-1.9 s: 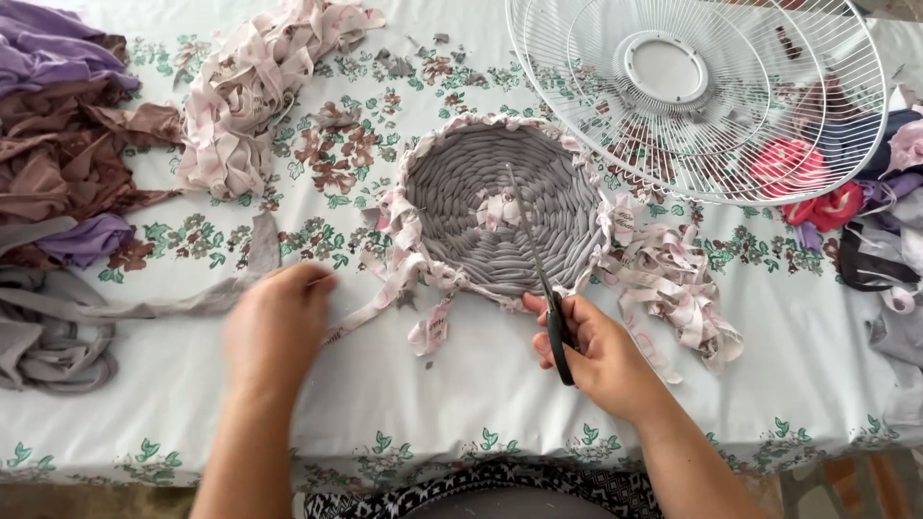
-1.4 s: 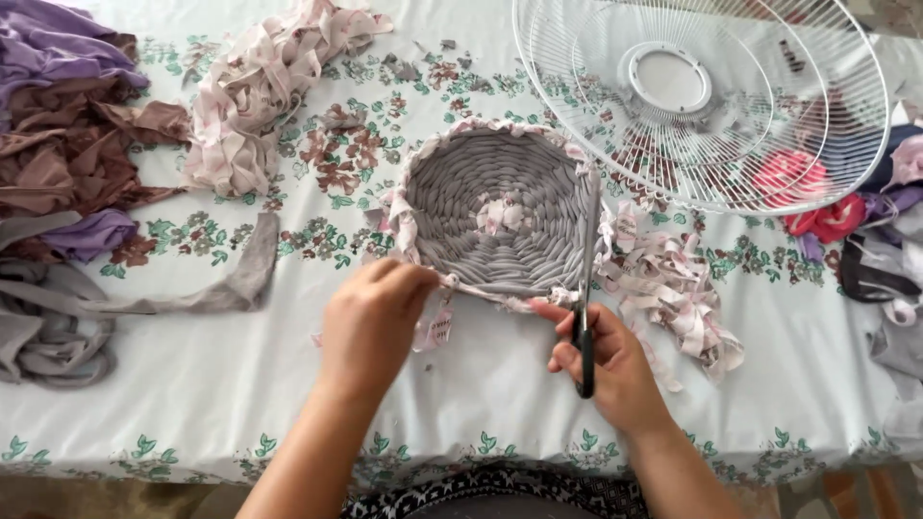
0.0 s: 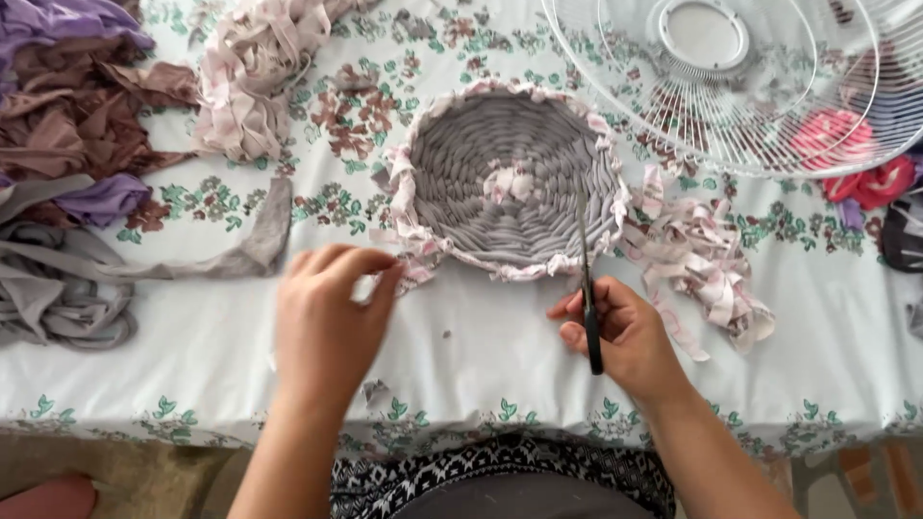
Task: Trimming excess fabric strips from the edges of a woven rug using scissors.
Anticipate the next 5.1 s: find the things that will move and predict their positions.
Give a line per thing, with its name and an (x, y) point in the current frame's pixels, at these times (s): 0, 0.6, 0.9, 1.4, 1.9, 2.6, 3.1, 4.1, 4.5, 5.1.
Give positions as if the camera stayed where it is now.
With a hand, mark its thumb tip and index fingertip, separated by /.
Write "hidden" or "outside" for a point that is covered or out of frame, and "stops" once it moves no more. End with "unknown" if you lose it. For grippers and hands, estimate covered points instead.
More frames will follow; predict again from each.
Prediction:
black-handled scissors: (587, 281) (560, 332) (543, 328) (539, 319) (530, 325) (574, 236) (606, 190) (600, 187) (605, 192) (647, 265)
round grey woven rug with pink edge: (509, 182) (509, 182) (514, 172) (509, 175) (507, 191) (521, 183) (526, 185) (529, 179) (536, 186) (545, 172)
left hand: (401, 271)/(395, 266) (438, 256)/(434, 248) (435, 264)/(431, 256) (435, 273)/(427, 225) (449, 284)/(430, 239) (464, 224)/(475, 206) (337, 295)/(343, 282) (449, 257)/(443, 267) (459, 264)/(435, 227) (461, 286)/(456, 292)
right hand: (555, 327)/(568, 307) (583, 361)/(589, 377) (563, 352)/(579, 368) (568, 338)/(573, 361) (572, 352)/(568, 371) (571, 250)/(571, 234) (595, 242)/(605, 222) (575, 226)/(602, 221) (580, 228)/(606, 225) (653, 307)/(618, 302)

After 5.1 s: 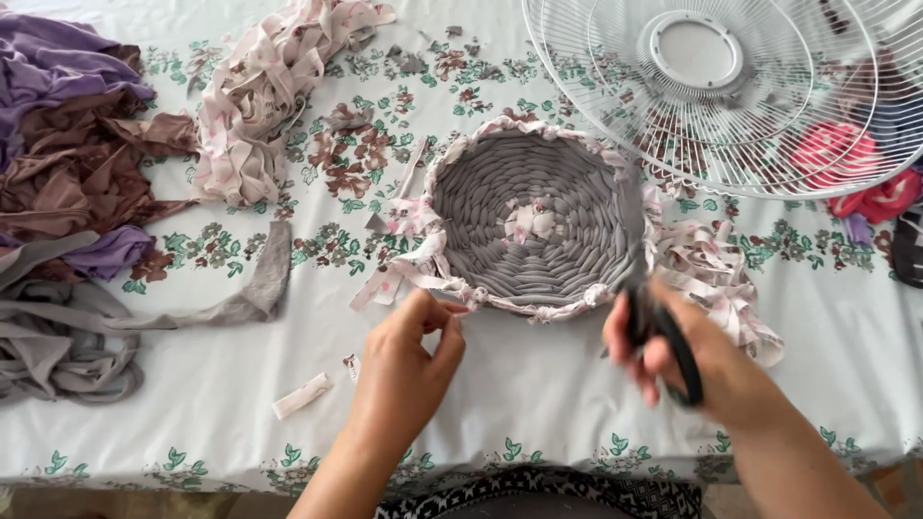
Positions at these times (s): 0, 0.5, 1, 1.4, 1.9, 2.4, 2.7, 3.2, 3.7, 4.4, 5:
black-handled scissors: (645, 303) (552, 404) (563, 393) (546, 389) (606, 376) (584, 401) (550, 392) (521, 363) (511, 364) (576, 363) (581, 432)
round grey woven rug with pink edge: (534, 221) (534, 221) (533, 215) (536, 219) (539, 220) (536, 218) (525, 222) (523, 229) (523, 227) (523, 238) (533, 230)
left hand: (454, 330)/(448, 338) (455, 322)/(442, 292) (482, 327)/(486, 260) (490, 343)/(492, 267) (499, 331)/(473, 319) (457, 316)/(461, 309) (455, 325)/(458, 316) (445, 354)/(459, 339) (424, 342)/(436, 329) (500, 468)/(510, 379) (450, 351)/(445, 350)
right hand: (653, 353)/(618, 338) (598, 425)/(575, 463) (619, 426)/(557, 456) (576, 417)/(536, 449) (634, 430)/(577, 434) (643, 436)/(586, 475) (605, 406)/(554, 450) (574, 366)/(518, 427) (575, 368)/(518, 434) (633, 384)/(538, 414) (627, 459)/(605, 497)

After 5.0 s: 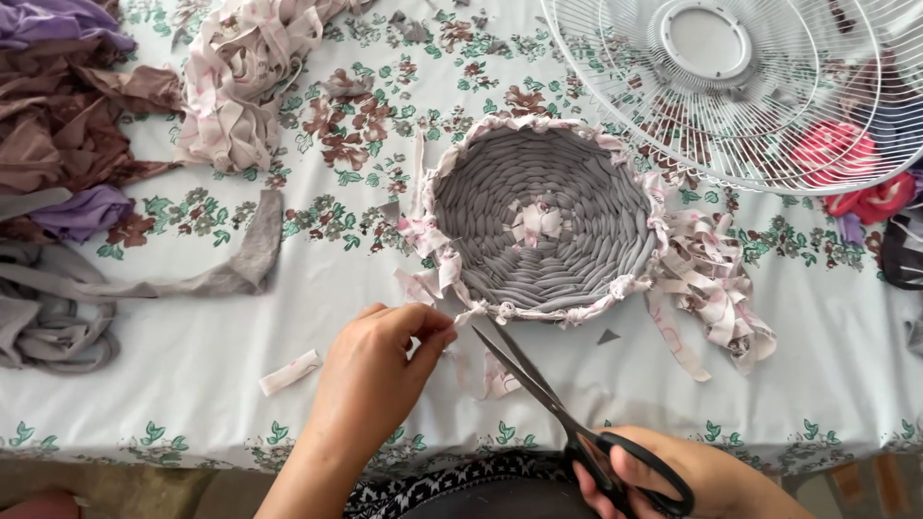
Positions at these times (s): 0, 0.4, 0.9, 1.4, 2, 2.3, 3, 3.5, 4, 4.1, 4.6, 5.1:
black-handled scissors: (573, 425) (530, 390) (634, 408) (630, 308) (572, 271) (581, 277) (601, 417) (559, 403) (537, 372) (535, 373) (525, 366) (597, 389)
left hand: (447, 339)/(442, 337) (446, 348)/(452, 337) (464, 309)/(477, 272) (501, 337)/(515, 317) (482, 291)/(429, 254) (463, 309)/(438, 270) (455, 303)/(450, 299) (447, 298)/(442, 298) (453, 306)/(450, 305) (455, 308)/(452, 306) (452, 308)/(451, 302) (476, 315)/(474, 323)
right hand: (618, 453)/(592, 490) (555, 415)/(556, 449) (662, 466)/(667, 437) (600, 333)/(614, 298) (549, 321)/(576, 290) (567, 311)/(587, 288) (624, 461)/(615, 472) (600, 420)/(586, 470) (575, 387)/(564, 434) (563, 379)/(555, 428) (544, 379)/(545, 422) (646, 417)/(600, 441)

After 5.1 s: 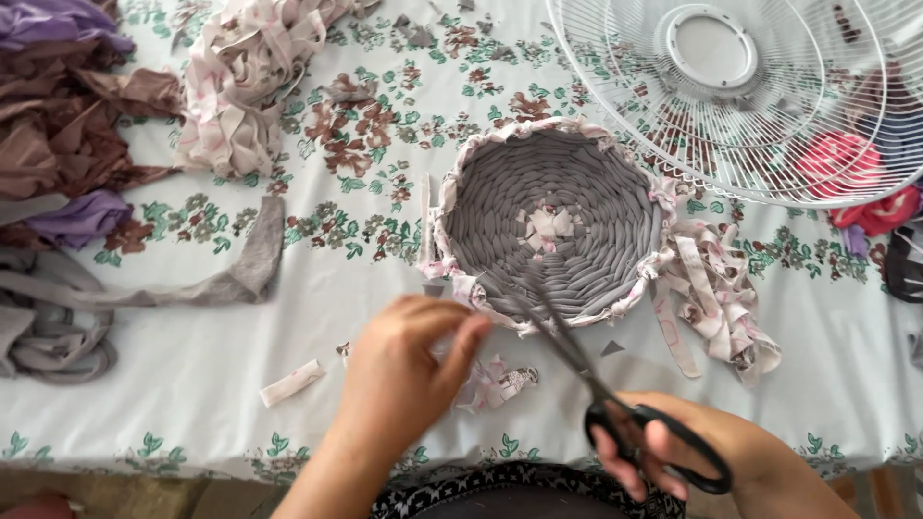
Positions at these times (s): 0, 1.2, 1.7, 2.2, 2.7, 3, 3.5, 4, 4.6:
black-handled scissors: (603, 395) (521, 353) (513, 354) (634, 295) (665, 295) (580, 400) (559, 365) (542, 354) (656, 357)
round grey woven rug with pink edge: (549, 226) (537, 228) (536, 227) (541, 225) (548, 201) stops
left hand: (483, 321)/(481, 328) (424, 332)/(441, 301) (427, 338)/(453, 299) (436, 284)/(420, 237) (401, 368)/(401, 378) (465, 302)/(444, 267) (462, 305)/(463, 298) (464, 303)/(465, 298) (464, 281)/(490, 232)
right hand: (655, 426)/(605, 447) (556, 358)/(531, 409) (528, 372)/(527, 413) (619, 320)/(620, 327) (645, 353)/(634, 341) (606, 433)/(598, 454) (580, 385)/(576, 418) (555, 375)/(559, 403) (708, 353)/(719, 365)

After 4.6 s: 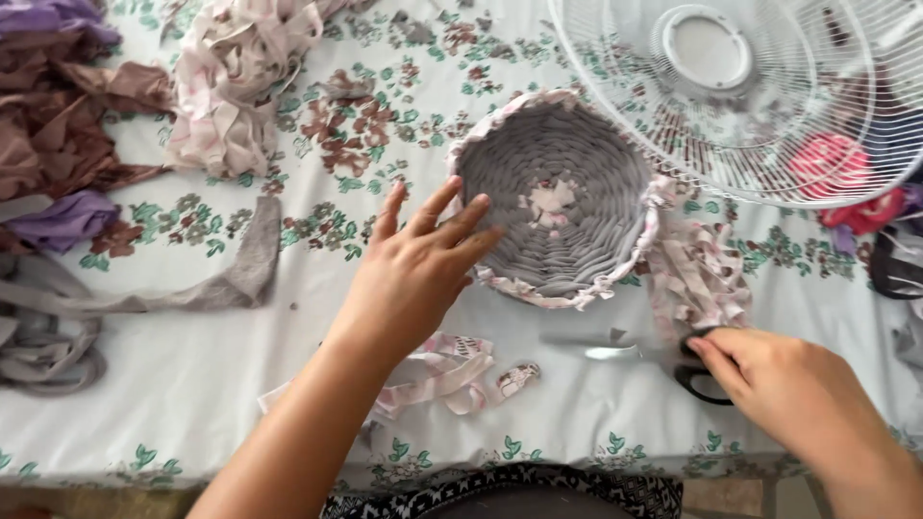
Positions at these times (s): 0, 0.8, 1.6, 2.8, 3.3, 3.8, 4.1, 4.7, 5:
black-handled scissors: (656, 355) (679, 275) stops
round grey woven rug with pink edge: (552, 199) (418, 203) (432, 231) (442, 163) (448, 152) (456, 160) (451, 206) (455, 215) (457, 187)
left hand: (469, 278)/(496, 228) (419, 164)/(407, 108) (381, 161)/(351, 145) (398, 102)/(374, 57) (445, 289)/(450, 220) (481, 291)/(491, 231) (506, 244)/(511, 189) (446, 109)/(409, 118) (431, 96)/(424, 91)
right hand: (708, 351)/(718, 362) (564, 204)/(549, 161) (495, 154)/(475, 142) (452, 117)/(460, 69) (490, 251)/(485, 238) (556, 242)/(528, 227) (567, 195)/(561, 166) (533, 227)/(529, 196) (512, 228)/(534, 153)

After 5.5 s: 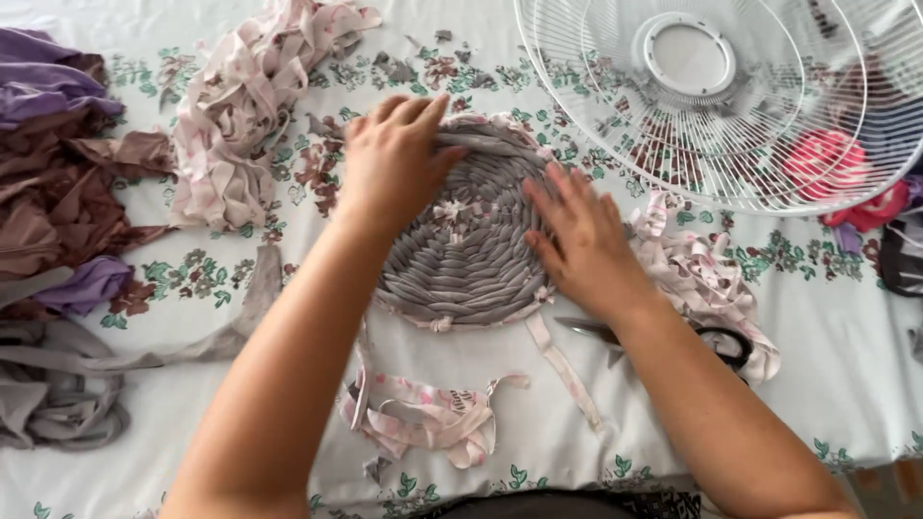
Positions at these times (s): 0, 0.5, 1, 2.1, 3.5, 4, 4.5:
round grey woven rug with pink edge: (453, 223) (448, 231) (447, 231) (442, 229) (492, 204) (463, 198) (461, 205)
left hand: (459, 145)/(444, 94) (415, 89)/(406, 95) (426, 139)/(437, 130) (427, 127)/(421, 82) (410, 168)/(417, 115) (439, 235)/(415, 164) (517, 210)/(504, 154)
right hand: (529, 231)/(529, 178) (520, 246)/(502, 207) (522, 248)/(500, 214) (528, 231)/(522, 181) (596, 230)/(618, 208) (510, 258)/(524, 196) (544, 225)/(557, 182)

